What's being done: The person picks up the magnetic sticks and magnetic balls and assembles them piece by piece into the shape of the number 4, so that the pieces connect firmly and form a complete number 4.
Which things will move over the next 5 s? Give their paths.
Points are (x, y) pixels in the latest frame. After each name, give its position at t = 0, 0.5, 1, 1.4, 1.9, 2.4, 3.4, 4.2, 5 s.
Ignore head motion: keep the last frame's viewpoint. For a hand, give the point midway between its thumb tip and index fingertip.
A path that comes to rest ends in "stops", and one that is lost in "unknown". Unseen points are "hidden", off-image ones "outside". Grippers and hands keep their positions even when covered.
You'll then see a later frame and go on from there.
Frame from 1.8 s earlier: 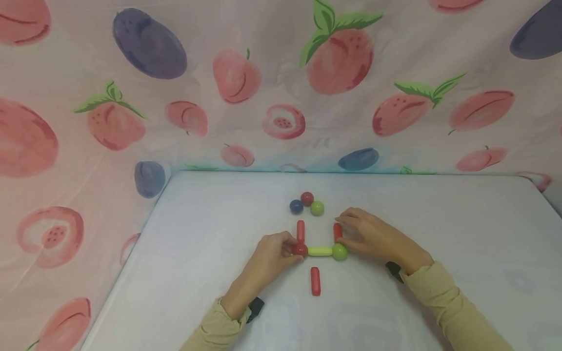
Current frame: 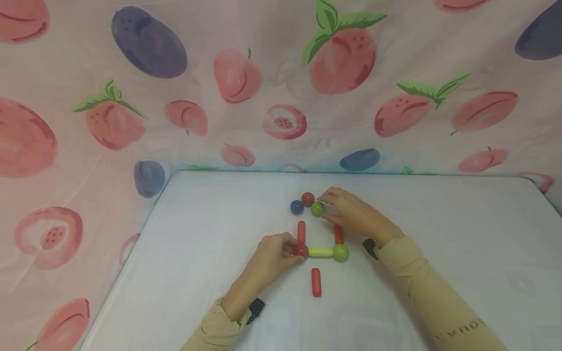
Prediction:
green magnetic ball: (318, 209) (318, 208) (318, 209) (317, 210) (312, 210) (307, 210) (301, 214) stops
left hand: (304, 253) (304, 253) (304, 253) (304, 253) (303, 255) (305, 255) (304, 254) (304, 255) (317, 255)
right hand: (321, 213) (319, 212) (318, 213) (318, 213) (313, 213) (307, 213) (301, 218) (303, 213) (307, 207)

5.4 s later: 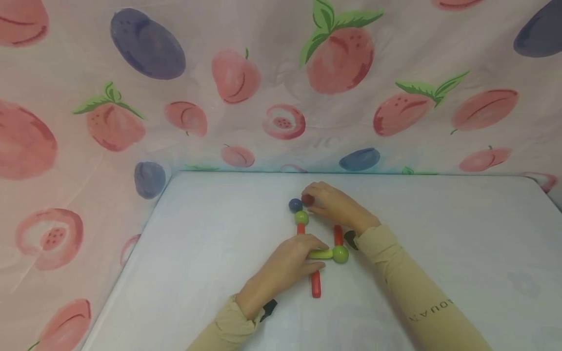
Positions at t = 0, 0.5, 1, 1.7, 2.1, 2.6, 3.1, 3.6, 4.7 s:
red magnetic ball: (308, 200) (310, 201) (315, 202) (320, 204) (323, 204) (328, 208) (331, 211) (333, 213) (332, 217)
left hand: (327, 258) (330, 257) (333, 253) (341, 252) stops
right hand: (307, 206) (309, 206) (313, 205) (319, 206) (321, 208) (328, 209) (331, 213) stops

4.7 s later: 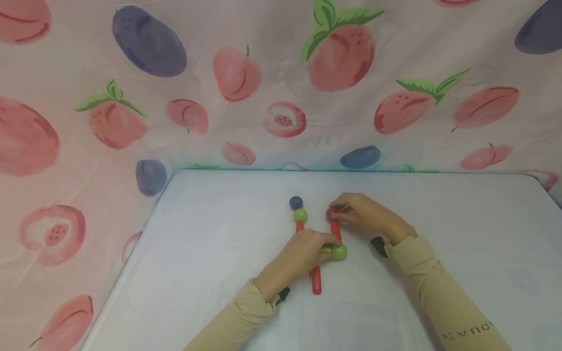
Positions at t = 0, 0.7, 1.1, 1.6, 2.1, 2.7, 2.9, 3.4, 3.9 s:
right hand: (332, 215) (335, 216) (338, 220) (340, 229) (341, 237) (339, 254) (337, 257) (331, 267) (322, 275)

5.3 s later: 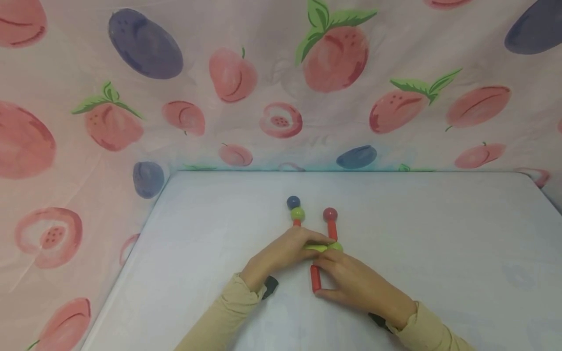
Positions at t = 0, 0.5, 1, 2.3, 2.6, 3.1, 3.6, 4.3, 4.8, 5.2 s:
red magnetic stick: (316, 278) (323, 277) (332, 275) stops
right hand: (316, 278) (324, 279) (332, 275) (336, 270) (337, 270) (337, 269) (336, 270) (341, 247) (339, 233) (332, 226)

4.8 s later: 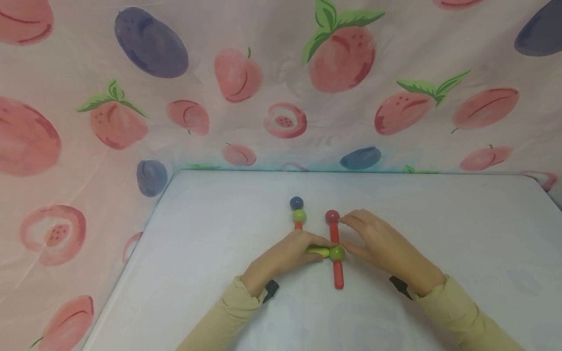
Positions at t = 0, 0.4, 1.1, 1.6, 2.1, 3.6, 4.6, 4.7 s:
blue magnetic ball: (297, 203) (297, 203) (297, 203) (297, 203) (297, 203) (299, 203) (307, 202) (309, 201)
right hand: (342, 235) (336, 228) (323, 216) (314, 208) (309, 204) (301, 204) (310, 203) (311, 203)

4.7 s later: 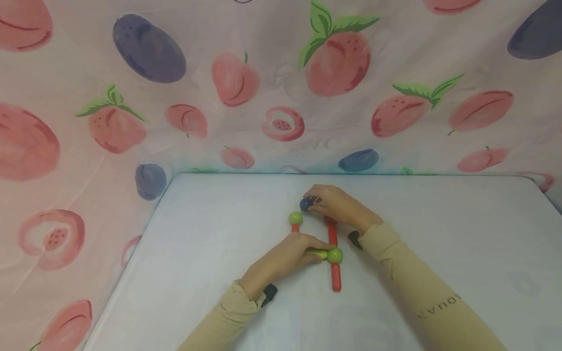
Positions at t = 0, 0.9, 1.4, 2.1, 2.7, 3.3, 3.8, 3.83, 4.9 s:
blue magnetic ball: (306, 204) (318, 205) (326, 208) (339, 217) (346, 231) (348, 244) (350, 254) (350, 254) (347, 286)
left hand: (329, 254) (329, 252) (329, 251) (332, 252) (335, 258) (340, 261) (339, 265) stops
right hand: (309, 206) (320, 208) (328, 213) (342, 222) (348, 235) (353, 250) (354, 258) (354, 259) (348, 289)

